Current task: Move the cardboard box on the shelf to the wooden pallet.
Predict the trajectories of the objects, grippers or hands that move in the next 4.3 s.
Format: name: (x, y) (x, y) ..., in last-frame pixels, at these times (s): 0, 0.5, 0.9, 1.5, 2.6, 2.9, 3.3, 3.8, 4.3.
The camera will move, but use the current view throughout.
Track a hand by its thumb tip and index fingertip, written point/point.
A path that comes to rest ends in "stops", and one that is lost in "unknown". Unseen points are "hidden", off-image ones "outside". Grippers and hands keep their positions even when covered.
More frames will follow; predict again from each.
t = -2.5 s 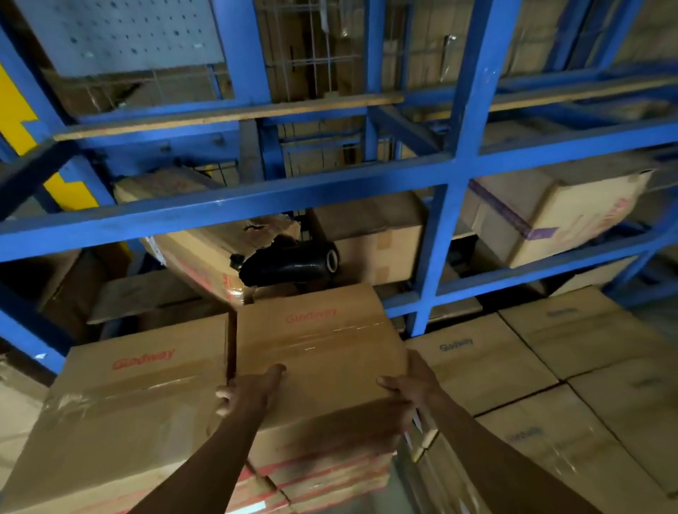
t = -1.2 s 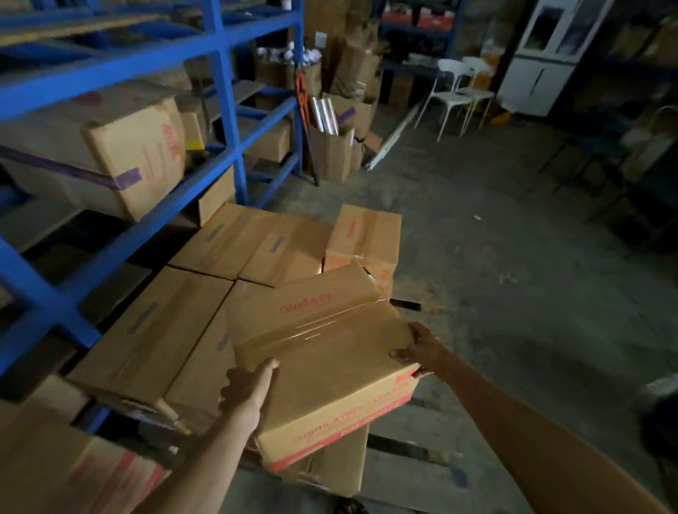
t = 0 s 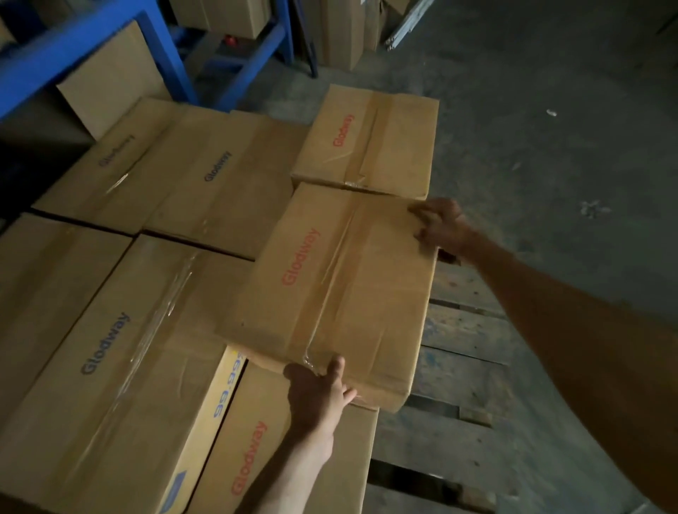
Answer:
Glodway cardboard box with red print: (337, 288) (330, 276) stops
left hand: (341, 360)/(321, 366) (333, 340)/(316, 342) (268, 412)/(263, 406) unknown
right hand: (420, 236)/(422, 205) (394, 263)/(405, 251) (349, 313)/(383, 270) unknown

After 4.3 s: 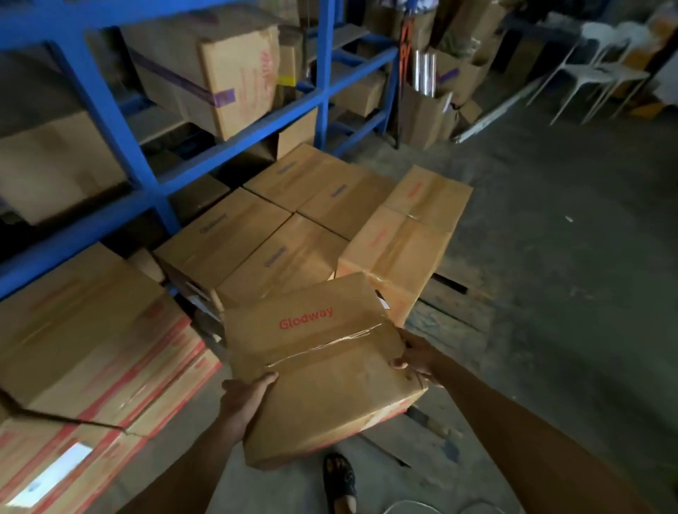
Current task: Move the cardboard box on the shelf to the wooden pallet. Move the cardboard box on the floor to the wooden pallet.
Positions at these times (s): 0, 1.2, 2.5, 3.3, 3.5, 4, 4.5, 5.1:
Glodway cardboard box with white tape strip: (320, 366) (347, 325) (371, 316) stops
Glodway cardboard box with red print: (85, 329) (85, 329) (85, 329) (65, 312) (67, 313) (77, 309) (154, 338) (461, 346)
left hand: (279, 372)/(242, 387) (344, 348)/(335, 360) outside (32, 355)/(16, 370) (30, 339)/(15, 366) (20, 340)/(5, 359) (77, 316)/(68, 324) (399, 287)/(363, 285)
right hand: (396, 368)/(390, 329) (390, 335)/(393, 320) (65, 390)/(120, 344) (107, 295)/(133, 269) (120, 292)/(143, 277) (150, 287)/(161, 278) (234, 326)/(263, 307) (576, 376)/(596, 364)

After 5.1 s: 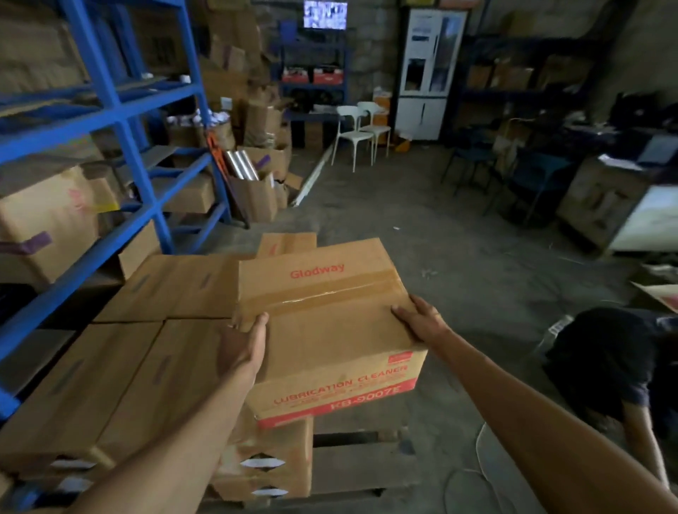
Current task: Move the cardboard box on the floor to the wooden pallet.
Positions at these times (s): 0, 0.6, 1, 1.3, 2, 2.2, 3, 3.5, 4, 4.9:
Glodway cardboard box with red print: (328, 329) (436, 272) (424, 254) (402, 247) (363, 261) (357, 275) (348, 288) stops
left hand: (263, 309)/(241, 326) (405, 247)/(381, 259) (403, 236)/(384, 247) (392, 231)/(373, 238) (366, 261)/(358, 273) (363, 279)/(357, 287) (360, 298)/(354, 303) (359, 266)/(348, 275) (394, 281)/(389, 294) (392, 502)/outside
right hand: (393, 305)/(404, 295) (496, 247)/(501, 245) (468, 232)/(468, 234) (437, 227)/(435, 229) (376, 232)/(370, 231) (367, 247)/(360, 246) (361, 266)/(352, 261) (358, 241)/(345, 239) (380, 222)/(362, 227) (349, 376)/(310, 390)

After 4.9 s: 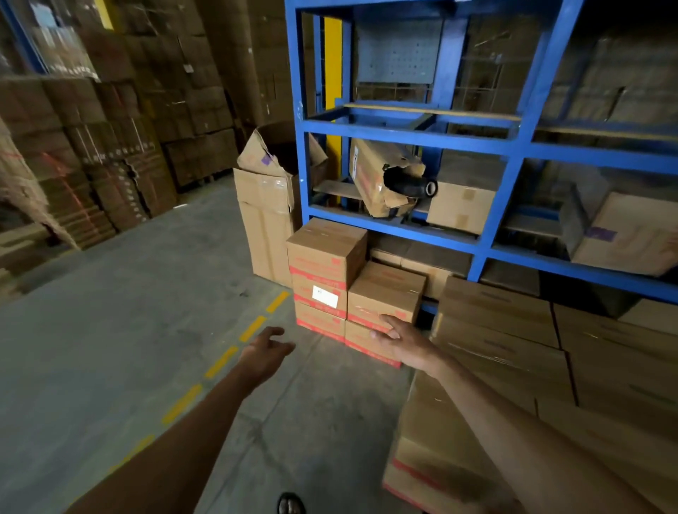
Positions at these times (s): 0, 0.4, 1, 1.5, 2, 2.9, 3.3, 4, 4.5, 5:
Glodway cardboard box with red print: (326, 251) (326, 251) (326, 251) (326, 251) (327, 248) (328, 245) (335, 266) (405, 491) outside outside
left hand: (293, 340)/(286, 330) (266, 253)/(262, 252) (265, 221)/(263, 222) (287, 223)/(285, 224) (310, 234)/(299, 230) (315, 216)/(310, 216) (339, 224)/(338, 225) (432, 390)/(432, 366) (564, 509)/(537, 464) outside
right hand: (369, 331)/(374, 315) (318, 241)/(332, 242) (300, 210)/(306, 214) (315, 227)/(331, 234) (341, 233)/(350, 239) (336, 246)/(351, 249) (337, 264)/(352, 276) outside outside outside

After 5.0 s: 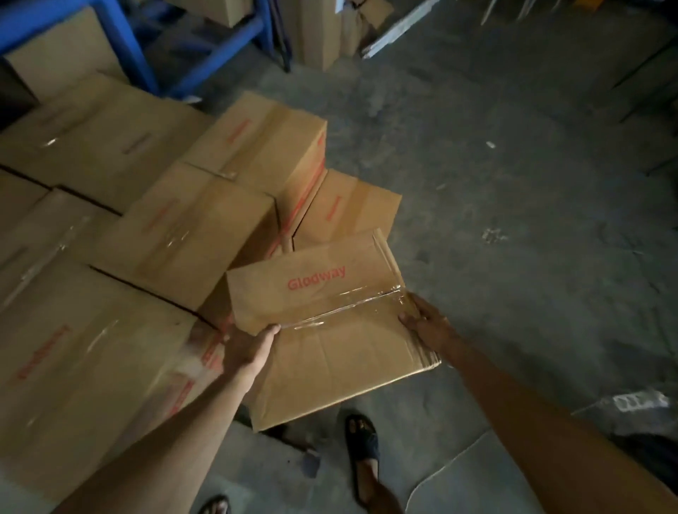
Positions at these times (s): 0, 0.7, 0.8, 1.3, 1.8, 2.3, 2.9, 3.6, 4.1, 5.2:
Glodway cardboard box with red print: (331, 326) (309, 319) (304, 316) (304, 314) (302, 308) (305, 310) (308, 288) stops
left hand: (285, 316)/(250, 326) (287, 332)/(263, 350) (287, 333)/(265, 349) (293, 333)/(273, 347) (294, 330)/(277, 344) (284, 332)/(266, 342) (27, 432)/(19, 403) outside outside outside
right hand: (399, 313)/(405, 292) (344, 286)/(341, 272) (340, 283)/(336, 268) (361, 287)/(372, 280) (362, 281)/(370, 266) (342, 288)/(360, 271) (132, 338)/(149, 289) outside outside outside

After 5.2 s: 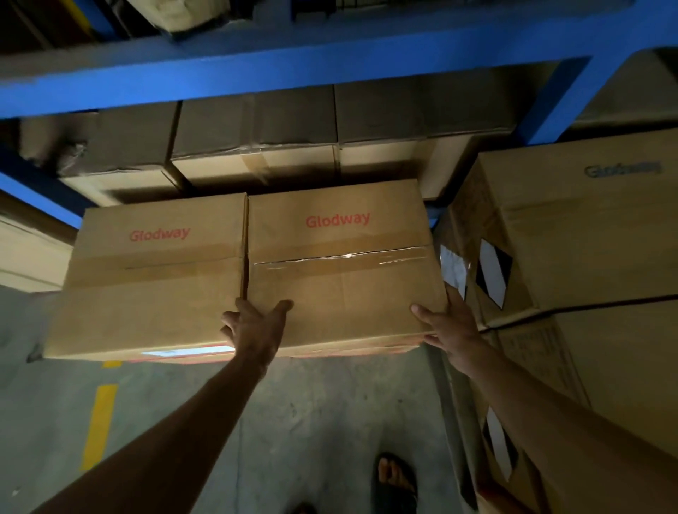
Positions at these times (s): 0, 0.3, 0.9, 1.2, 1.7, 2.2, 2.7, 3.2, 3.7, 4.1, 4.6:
Glodway cardboard box with red print: (341, 265) (356, 297) hidden hidden hidden hidden outside outside outside outside outside
left hand: (291, 298)/(251, 301) (279, 318)/(248, 314) unknown
right hand: (410, 305)/(430, 285) (456, 332)/(468, 300) unknown

